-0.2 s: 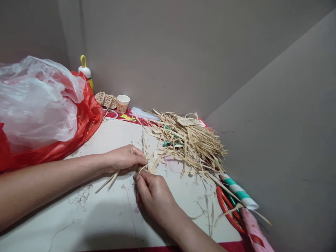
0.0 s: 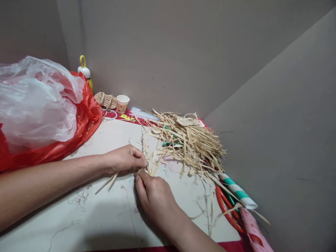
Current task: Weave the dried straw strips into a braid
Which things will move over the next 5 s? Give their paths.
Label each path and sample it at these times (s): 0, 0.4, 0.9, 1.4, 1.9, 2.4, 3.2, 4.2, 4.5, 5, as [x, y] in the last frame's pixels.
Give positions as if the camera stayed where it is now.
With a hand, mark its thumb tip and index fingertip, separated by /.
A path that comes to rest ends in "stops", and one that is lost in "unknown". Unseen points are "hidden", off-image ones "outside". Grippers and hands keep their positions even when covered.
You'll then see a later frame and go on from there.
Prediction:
thin dried straw strip: hidden hidden hidden hidden hidden hidden [178, 171] [170, 173] [169, 173] [164, 185]
left hand: [151, 166]/[144, 169] [153, 164]/[144, 169] [149, 167]/[140, 173] [146, 168]/[144, 173] [142, 171]/[143, 175] [142, 171]/[143, 175] [143, 170]/[143, 175] [146, 170]/[145, 175] stops
right hand: [138, 177]/[136, 186] [149, 172]/[161, 188] [149, 171]/[151, 181] [154, 160]/[160, 169] [190, 139]/[190, 140] [196, 146]/[202, 153] [197, 161]/[198, 170] [177, 187]/[168, 184] [173, 185]/[172, 191] [158, 179]/[163, 187]

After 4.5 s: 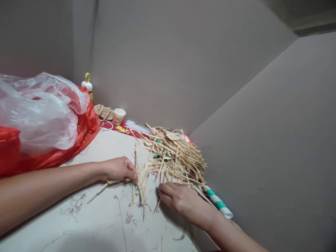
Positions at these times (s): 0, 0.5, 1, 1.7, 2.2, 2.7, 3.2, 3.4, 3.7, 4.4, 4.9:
thin dried straw strip: [160, 183] [155, 193] [161, 177] [158, 179] [159, 199] [154, 193] [155, 189] [154, 191] [151, 191] [147, 194] [139, 204]
left hand: [139, 180]/[137, 184] [140, 180]/[138, 184] [141, 179]/[139, 184] [141, 179]/[139, 184] [139, 179]/[138, 184] [141, 178]/[136, 182] [143, 176]/[139, 181] [144, 175]/[139, 181] [145, 175]/[138, 180] [145, 174]/[139, 180] [143, 174]/[140, 178]
right hand: [163, 195]/[162, 201] [150, 187]/[154, 195] [182, 175]/[183, 177] [162, 194]/[162, 202] [148, 182]/[147, 186] [148, 171]/[147, 166] [150, 174]/[150, 179] [149, 176]/[148, 176] [146, 180]/[144, 183] [145, 181]/[143, 187] [154, 174]/[151, 178]

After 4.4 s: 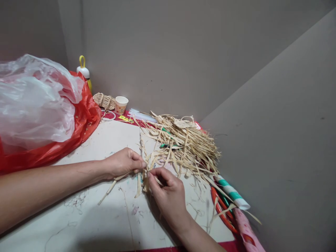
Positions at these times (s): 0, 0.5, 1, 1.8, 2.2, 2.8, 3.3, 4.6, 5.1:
thin dried straw strip: [153, 188] [144, 198] [150, 200] [159, 200] [156, 202] hidden hidden hidden hidden
left hand: [150, 165]/[143, 172] [148, 166]/[144, 170] [150, 167]/[145, 173] [146, 168]/[146, 177] [142, 173]/[139, 182] [143, 186]/[146, 184] [145, 166]/[144, 174] [142, 169]/[134, 173] [147, 171]/[141, 183]
right hand: [150, 173]/[149, 179] [160, 166]/[156, 170] [141, 171]/[140, 174] [145, 166]/[149, 179] [144, 166]/[144, 178] [142, 169]/[150, 181] [145, 169]/[144, 175] [147, 172]/[151, 183] [143, 172]/[138, 183]

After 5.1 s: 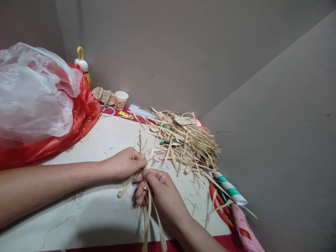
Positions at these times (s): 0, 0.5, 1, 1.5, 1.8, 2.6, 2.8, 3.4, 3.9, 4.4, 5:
left hand: [147, 167]/[140, 178] [149, 165]/[145, 171] [149, 168]/[141, 174] [140, 173]/[141, 180] [143, 180]/[145, 183] [140, 160]/[142, 162] [144, 166]/[141, 175] [144, 167]/[141, 178] [142, 169]/[135, 171] [147, 170]/[140, 174] [151, 171]/[144, 171]
right hand: [143, 168]/[137, 179] [150, 177]/[151, 198] [145, 162]/[145, 174] [143, 165]/[145, 179] [143, 163]/[147, 178] [145, 163]/[143, 173] [144, 164]/[142, 175] [143, 166]/[140, 179] [149, 170]/[153, 184] [139, 181]/[140, 192] [178, 151]/[179, 155]

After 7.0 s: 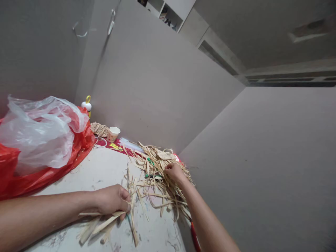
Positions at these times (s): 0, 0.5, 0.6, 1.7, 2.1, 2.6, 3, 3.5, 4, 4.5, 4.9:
long wide dried straw strip: [168, 176] [173, 188] [175, 189] [165, 213] [148, 239] [141, 243] [138, 249] outside [143, 239] [141, 242] [144, 243]
left hand: [129, 211]/[126, 211] [131, 210]/[126, 211] [131, 210]/[127, 211] [133, 210]/[128, 212] [134, 209]/[127, 212] stops
right hand: [165, 171]/[165, 171] [175, 193]/[178, 192] [176, 193]/[174, 188] [164, 215]/[175, 238] [147, 240]/[146, 242] [134, 234]/[137, 229] [138, 225]/[137, 228] [134, 227]/[135, 237] [139, 212]/[142, 211] [133, 207]/[137, 215] [134, 216]/[139, 220]

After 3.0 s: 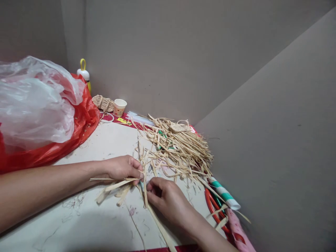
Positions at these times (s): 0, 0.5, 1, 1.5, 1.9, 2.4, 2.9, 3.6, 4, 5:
long wide dried straw strip: [152, 211] [151, 215] [157, 206] [155, 208] [158, 209] [159, 211] [159, 211] [161, 212] [168, 212] [168, 215]
left hand: [146, 179]/[139, 182] [145, 179]/[139, 181] [147, 179]/[141, 181] [146, 179]/[141, 182] [147, 179]/[142, 182] [148, 178]/[140, 186] [149, 179]/[145, 185] [150, 177]/[143, 185] [149, 176]/[142, 185] [140, 177]/[138, 187]
right hand: [150, 192]/[150, 195] [147, 194]/[148, 202] [151, 183]/[154, 181] [145, 178]/[149, 185] [146, 186]/[152, 189] [148, 185]/[151, 191] [149, 181]/[150, 189] [146, 179]/[149, 179] [145, 177]/[144, 183] [140, 176]/[142, 188]

